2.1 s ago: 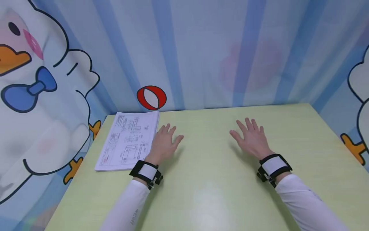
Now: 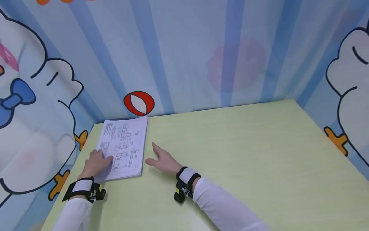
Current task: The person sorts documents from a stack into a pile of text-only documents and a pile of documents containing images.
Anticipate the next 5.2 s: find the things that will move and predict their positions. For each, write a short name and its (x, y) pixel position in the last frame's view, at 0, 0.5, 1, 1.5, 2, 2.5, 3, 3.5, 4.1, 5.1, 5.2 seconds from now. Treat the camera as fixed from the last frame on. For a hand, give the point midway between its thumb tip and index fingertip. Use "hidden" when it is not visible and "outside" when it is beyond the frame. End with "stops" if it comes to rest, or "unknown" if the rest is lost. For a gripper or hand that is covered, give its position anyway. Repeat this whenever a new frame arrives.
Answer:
technical drawing sheet: (122, 146) (124, 146) (129, 145) (133, 143) (138, 141) (146, 134) (164, 120) (186, 119) (218, 120) (255, 131) (257, 132)
left hand: (113, 152) (117, 151) (122, 149) (121, 146) (126, 146) (130, 141) (149, 129) (169, 127) (199, 130) unknown
right hand: (152, 148) (149, 147) (147, 147) (149, 145) (157, 143) (170, 140) (188, 129) (208, 124) (238, 122) (271, 130) unknown

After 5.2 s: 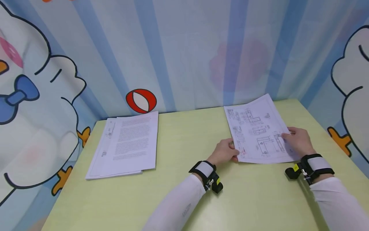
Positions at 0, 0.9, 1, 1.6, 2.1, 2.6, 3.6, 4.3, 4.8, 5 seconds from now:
text-only sheet: (133, 141) (133, 141) (133, 141) (133, 141) (133, 141) (133, 141) (137, 140) (139, 140) (146, 138) (150, 135)
left hand: (234, 145) (229, 145) (227, 144) (193, 130) (154, 128) (131, 138) (123, 147) (130, 148) (135, 145) (137, 143)

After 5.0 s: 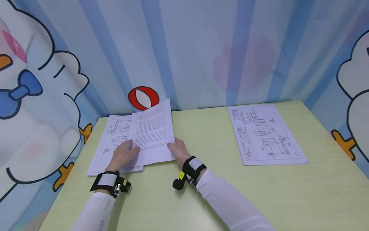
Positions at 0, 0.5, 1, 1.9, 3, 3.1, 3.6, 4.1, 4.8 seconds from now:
text-only sheet: (152, 134) (162, 122) (181, 119) (202, 136) (198, 138) stops
left hand: (138, 141) (143, 130) (162, 129) (181, 138) (173, 140) (169, 135) (144, 128) (124, 139) (118, 146)
right hand: (169, 139) (181, 131) (201, 128) (221, 137) (219, 143) (218, 139) (203, 125) (181, 129) (158, 144)

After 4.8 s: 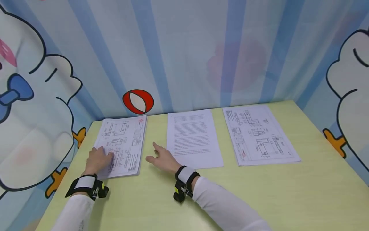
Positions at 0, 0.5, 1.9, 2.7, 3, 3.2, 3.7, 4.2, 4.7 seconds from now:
technical drawing sheet with red stamp: (118, 144) (118, 144) (127, 143) (146, 135) (151, 126) (158, 120) (180, 115) (209, 116) (239, 119)
left hand: (112, 149) (111, 151) (121, 150) (132, 143) (134, 135) (140, 131) (162, 126) (190, 127) (220, 138)
right hand: (153, 146) (150, 148) (149, 148) (164, 140) (173, 134) (179, 130) (201, 124) (228, 123) (260, 124)

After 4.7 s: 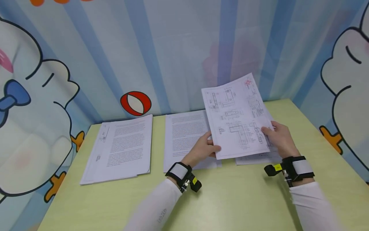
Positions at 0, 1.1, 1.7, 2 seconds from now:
technical drawing sheet with red stamp: (236, 118) (254, 133) stops
left hand: (218, 138) (234, 150) (227, 145) (214, 133)
right hand: (257, 123) (274, 133) (266, 130) (254, 123)

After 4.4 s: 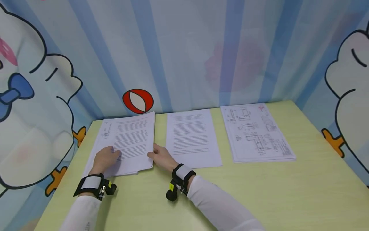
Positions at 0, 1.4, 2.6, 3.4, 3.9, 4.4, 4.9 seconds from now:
text-only sheet: (131, 142) (153, 124) (193, 136) (191, 139) stops
left hand: (121, 149) (133, 132) (173, 142) (169, 145) (157, 139) (126, 136) (110, 145)
right hand: (150, 146) (177, 136) (214, 142) (212, 144) (209, 132) (190, 128) (170, 133)

